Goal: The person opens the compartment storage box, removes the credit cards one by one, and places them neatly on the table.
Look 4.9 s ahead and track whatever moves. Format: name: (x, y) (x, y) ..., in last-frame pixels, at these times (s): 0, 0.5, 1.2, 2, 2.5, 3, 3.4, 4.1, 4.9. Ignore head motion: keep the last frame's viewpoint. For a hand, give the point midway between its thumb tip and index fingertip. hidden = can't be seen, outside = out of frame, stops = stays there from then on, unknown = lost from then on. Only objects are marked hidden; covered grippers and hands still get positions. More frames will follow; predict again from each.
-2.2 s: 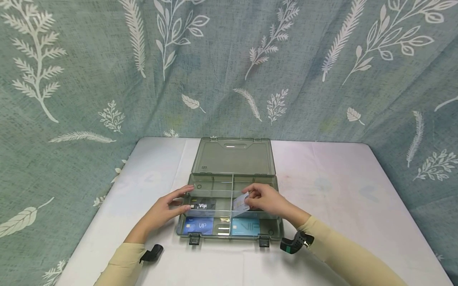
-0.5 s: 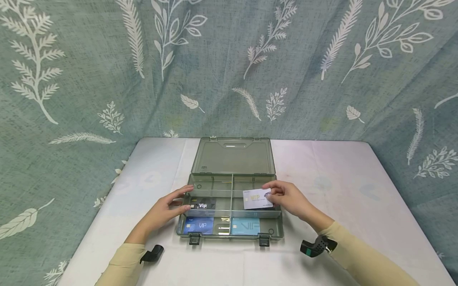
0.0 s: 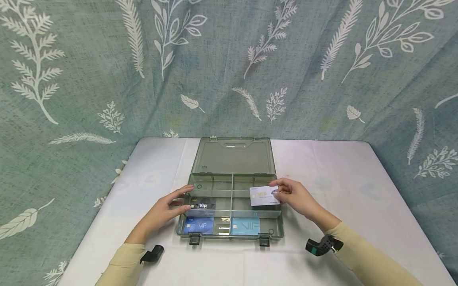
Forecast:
white VIP card: (265, 195) (274, 193) (288, 190) (299, 188) (296, 188) stops
right hand: (263, 190) (273, 187) (287, 183) (298, 183) (293, 184) stops

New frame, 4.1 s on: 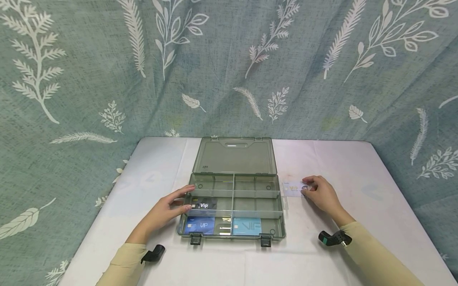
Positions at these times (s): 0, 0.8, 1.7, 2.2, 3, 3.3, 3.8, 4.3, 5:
right hand: (295, 185) (295, 185) (280, 189) (272, 195) (257, 214) (254, 219) (250, 221) stops

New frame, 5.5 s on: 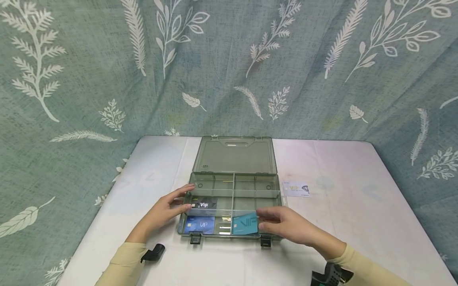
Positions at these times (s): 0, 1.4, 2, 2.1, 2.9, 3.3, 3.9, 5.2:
teal VIP card: (245, 224) (240, 224) (242, 224) (244, 224) (251, 223) (257, 221) (264, 218) (284, 209)
right hand: (249, 216) (233, 216) (235, 217) (236, 217) (246, 215) (253, 212) (261, 209) (282, 200)

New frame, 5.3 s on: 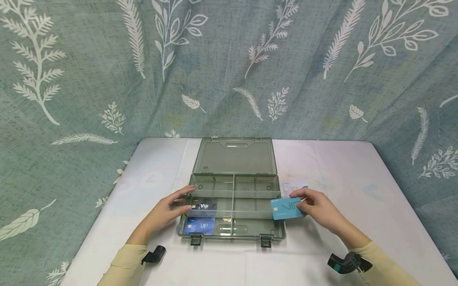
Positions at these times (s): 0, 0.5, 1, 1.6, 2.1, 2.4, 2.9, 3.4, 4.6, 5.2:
teal VIP card: (287, 208) (299, 202) (310, 198) (323, 192) stops
right hand: (285, 199) (296, 194) (306, 192) (320, 186) (320, 185) (318, 185) (318, 185) (319, 183) (314, 182) (300, 185)

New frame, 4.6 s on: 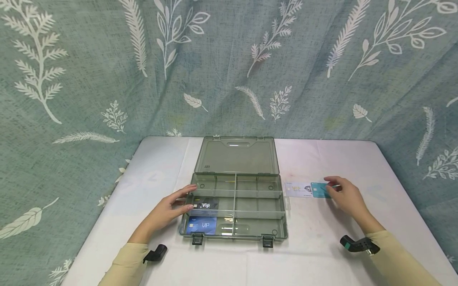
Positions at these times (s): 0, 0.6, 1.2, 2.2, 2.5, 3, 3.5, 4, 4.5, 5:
right hand: (317, 182) (303, 185) (291, 188) (270, 190) (263, 191) (249, 192) (234, 192) (217, 195) (207, 195) (204, 197)

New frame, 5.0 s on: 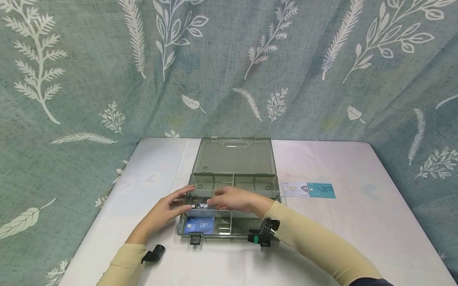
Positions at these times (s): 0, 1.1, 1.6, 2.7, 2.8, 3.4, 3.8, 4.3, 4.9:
black VIP card: (203, 207) (201, 206) (199, 204) (195, 202) (194, 202) (196, 201) (197, 201) (203, 201) (215, 200)
right hand: (202, 197) (200, 198) (201, 193) (190, 194) (189, 194) (192, 196) (194, 195) (202, 195) (212, 195)

